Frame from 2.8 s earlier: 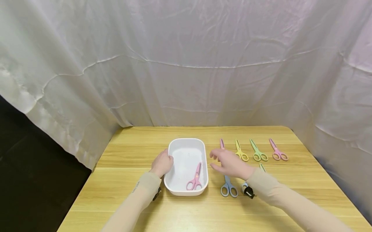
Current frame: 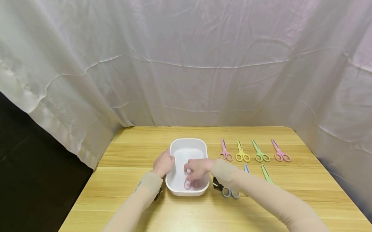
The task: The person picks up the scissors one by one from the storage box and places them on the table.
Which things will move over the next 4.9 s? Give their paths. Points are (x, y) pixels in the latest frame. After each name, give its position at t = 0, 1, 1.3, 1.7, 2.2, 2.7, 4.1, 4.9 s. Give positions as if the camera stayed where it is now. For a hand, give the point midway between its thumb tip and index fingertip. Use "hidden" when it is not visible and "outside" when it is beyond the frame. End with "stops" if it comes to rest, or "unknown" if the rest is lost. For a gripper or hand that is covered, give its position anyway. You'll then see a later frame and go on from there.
pink scissors: (192, 177) (185, 171) (185, 171) (185, 171) (187, 171) (188, 171) (190, 168) (188, 161)
right hand: (187, 177) (184, 166) (183, 159) (183, 158) (185, 159) (186, 159) stops

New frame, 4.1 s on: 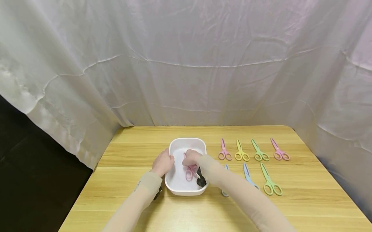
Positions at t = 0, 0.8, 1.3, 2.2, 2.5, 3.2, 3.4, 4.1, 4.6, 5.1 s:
pink scissors: (189, 168) (188, 161) (189, 158) (190, 151) (192, 149) (208, 150) (212, 150) (228, 152) (239, 154) (249, 154)
right hand: (187, 163) (187, 161) (185, 158) (188, 150) (191, 149) (207, 148) (211, 149) (226, 150) (238, 153) (249, 153)

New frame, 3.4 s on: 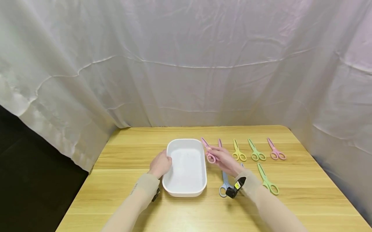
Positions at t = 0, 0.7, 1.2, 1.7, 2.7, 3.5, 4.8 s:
pink scissors: (209, 150) (225, 152) (236, 154) (246, 154) hidden (284, 168) (289, 179)
right hand: (208, 149) (223, 151) (235, 153) (246, 153) unknown

